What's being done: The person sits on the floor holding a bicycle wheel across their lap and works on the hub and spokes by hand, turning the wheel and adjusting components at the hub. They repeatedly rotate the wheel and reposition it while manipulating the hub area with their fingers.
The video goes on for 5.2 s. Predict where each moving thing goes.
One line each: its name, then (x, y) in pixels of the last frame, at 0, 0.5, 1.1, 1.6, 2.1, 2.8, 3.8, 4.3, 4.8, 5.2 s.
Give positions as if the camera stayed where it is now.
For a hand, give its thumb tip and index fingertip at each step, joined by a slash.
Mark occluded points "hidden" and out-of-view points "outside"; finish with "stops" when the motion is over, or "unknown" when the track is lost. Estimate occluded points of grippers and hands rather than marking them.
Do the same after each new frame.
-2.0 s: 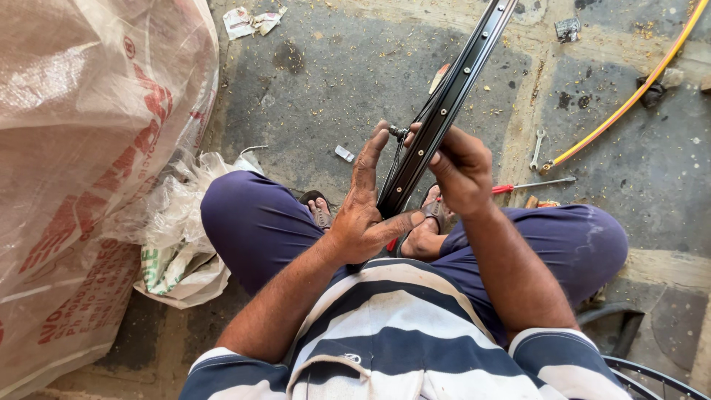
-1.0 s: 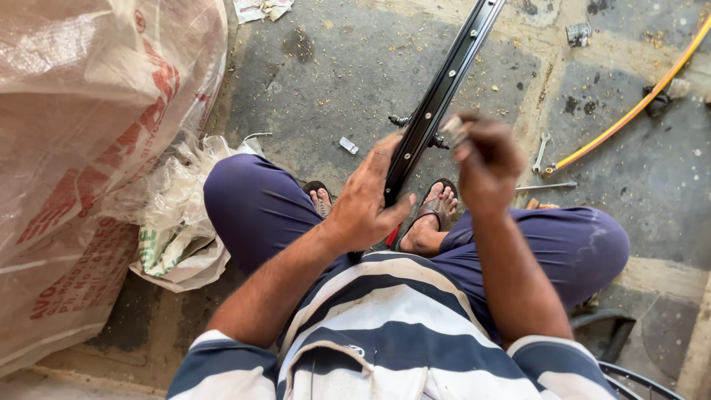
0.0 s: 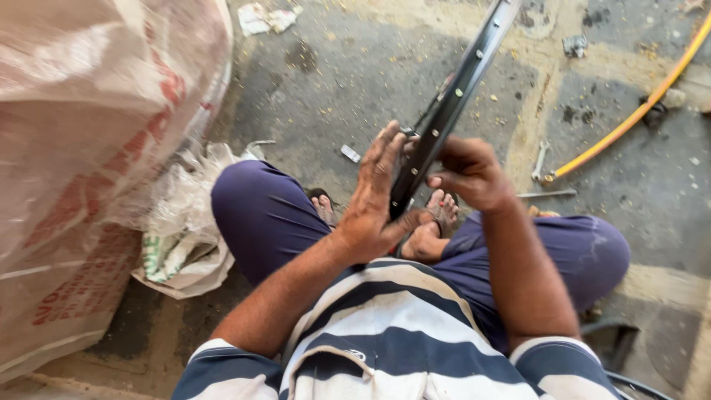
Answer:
left hand: (429, 216)/(394, 135) (425, 206)/(404, 135) (421, 206)/(391, 129) (421, 180)/(411, 94) (429, 206)/(390, 120) (435, 135)/(434, 39) (423, 222)/(393, 135) (418, 221)/(392, 135) (419, 212)/(394, 128) (414, 203)/(387, 116)
right hand: (428, 184)/(423, 152) (395, 176)/(389, 151) (400, 177)/(414, 157) (448, 156)/(455, 140) (438, 155)/(428, 127) (440, 142)/(441, 133) (412, 182)/(416, 152) (417, 178)/(421, 161) (408, 166)/(423, 142) (420, 160)/(431, 148)

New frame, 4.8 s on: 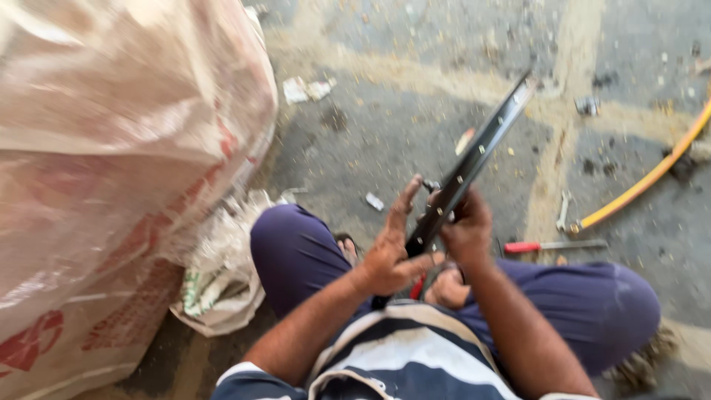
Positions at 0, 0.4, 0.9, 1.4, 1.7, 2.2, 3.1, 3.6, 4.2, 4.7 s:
black spoked bicycle wheel: (451, 191) (445, 187) (451, 188) (459, 194) (462, 200) (468, 202) (469, 206) (465, 195) (450, 188) (450, 190)
small metal spoke wrench: hidden hidden hidden hidden (472, 220) (480, 225) (484, 234) hidden hidden hidden
left hand: (438, 258)/(413, 181) (434, 249)/(408, 171) (442, 241)/(431, 162) (455, 192)/(476, 198) (440, 213)/(456, 214) (442, 211)/(461, 206) (454, 208)/(477, 221) (489, 201)/(485, 133) (427, 252)/(413, 176) (431, 261)/(411, 179)
right hand: (428, 216)/(441, 194) (440, 210)/(449, 200) (445, 198)/(456, 175) (464, 221)/(466, 186) (450, 200)/(469, 196) (455, 208)/(470, 213) (462, 237)/(461, 201) (479, 217)/(475, 208) (462, 197)/(454, 189) (455, 224)/(447, 211)

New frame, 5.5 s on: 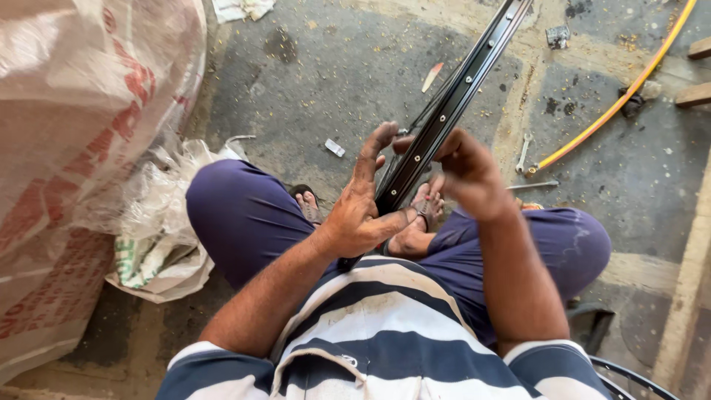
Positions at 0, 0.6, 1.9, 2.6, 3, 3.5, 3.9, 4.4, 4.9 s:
black spoked bicycle wheel: (429, 139) (435, 139) (448, 138) (447, 145) (433, 140) (425, 134) (432, 141) (430, 143) (426, 138)
left hand: (406, 217)/(384, 126) (412, 217)/(387, 125) (431, 222)/(397, 126) (432, 222)/(401, 130) (419, 220)/(383, 126) (464, 141)/(457, 44) (415, 205)/(410, 121) (416, 209)/(397, 125) (416, 211)/(385, 120)
right hand: (413, 185)/(423, 153) (413, 149)/(440, 132) (414, 162)/(438, 168) (410, 178)/(403, 147) (414, 188)/(401, 155) (443, 155)/(438, 138) (432, 167)/(430, 158) (447, 146)/(429, 144) (393, 170)/(389, 152)

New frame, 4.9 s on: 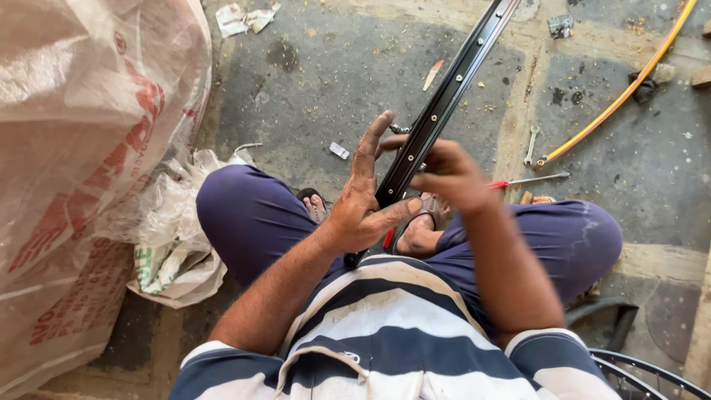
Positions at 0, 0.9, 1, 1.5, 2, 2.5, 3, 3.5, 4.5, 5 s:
black spoked bicycle wheel: (423, 134) (440, 139) (439, 136) (445, 146) (442, 146) (446, 146) (447, 147) (448, 148) (433, 146) (420, 130)
small metal spoke wrench: hidden hidden hidden (470, 189) (460, 181) (464, 179) (465, 182) (466, 183) (453, 148) (446, 130)
left hand: (417, 206)/(381, 118) (432, 224)/(398, 124) (426, 214)/(402, 119) (423, 154)/(446, 160) (417, 168)/(439, 158) (422, 161)/(442, 157) (424, 159)/(445, 166) (430, 159)/(453, 168) (378, 131)/(426, 147) (409, 173)/(407, 86)
right hand: (393, 168)/(389, 150) (424, 193)/(406, 166) (423, 173)/(415, 146) (438, 179)/(449, 148) (430, 166)/(444, 151) (433, 159)/(454, 163) (426, 166)/(451, 154) (446, 190)/(445, 152) (416, 166)/(436, 148) (425, 153)/(459, 126)

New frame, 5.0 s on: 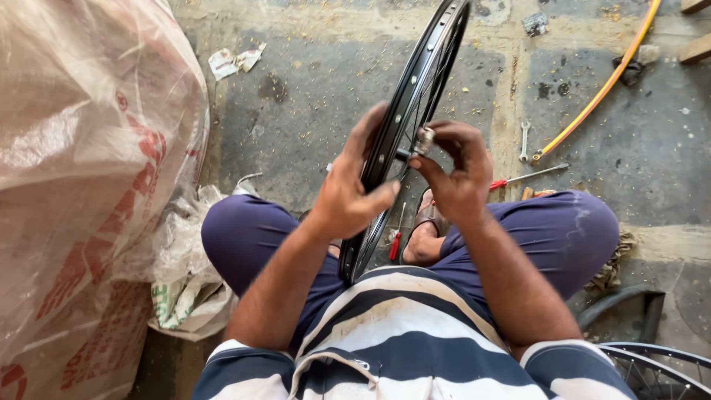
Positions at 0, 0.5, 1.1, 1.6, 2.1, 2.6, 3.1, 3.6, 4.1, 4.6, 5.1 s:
black spoked bicycle wheel: (398, 144) (402, 140) (407, 143) (402, 143) (408, 148) (419, 147) (417, 145) (409, 145) stops
small metal spoke wrench: (423, 141) hidden hidden hidden hidden hidden (429, 174) hidden hidden hidden hidden
left hand: (392, 186)/(379, 105) (384, 213)/(351, 141) (404, 217)/(364, 138) (409, 215)/(384, 142) (412, 219)/(366, 144) (421, 226)/(374, 147) (418, 224)/(368, 145) (413, 222)/(361, 145) (409, 222)/(358, 145) (413, 216)/(366, 135) (399, 220)/(386, 147)
right hand: (407, 165)/(435, 136) (389, 155)/(375, 138) (424, 165)/(404, 139) (392, 172)/(375, 143) (404, 170)/(397, 143) (429, 172)/(421, 154) (398, 162)/(417, 144) (381, 163)/(384, 149) (411, 176)/(400, 143) (385, 172)/(416, 152) (427, 161)/(432, 148)

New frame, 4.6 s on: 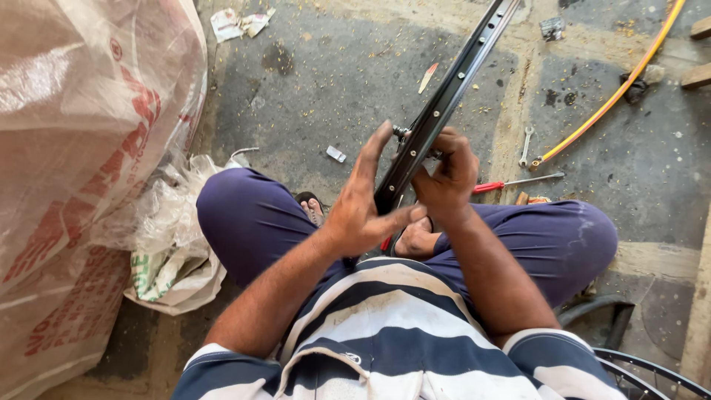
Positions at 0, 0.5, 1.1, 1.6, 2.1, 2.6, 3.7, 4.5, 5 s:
black spoked bicycle wheel: (424, 136) (424, 137) (436, 136) (441, 139) (437, 140) (440, 144) (423, 146) (407, 135) (401, 128)
small metal spoke wrench: hidden hidden hidden (429, 151) (457, 171) (457, 169) hidden (456, 96) hidden
left hand: (423, 211)/(384, 120) (407, 213)/(404, 136) (413, 225)/(391, 139) (421, 227)/(389, 140) (404, 154)/(429, 145) (412, 162)/(433, 152) (398, 152)/(421, 144) (392, 201)/(391, 140) (410, 178)/(371, 96)
right hand: (395, 162)/(428, 144) (439, 155)/(445, 142) (416, 153)/(431, 144) (419, 140)/(425, 129) (423, 167)/(438, 150) (421, 160)/(438, 137) (413, 159)/(426, 138) (455, 111)/(454, 103) (401, 130)/(390, 108)

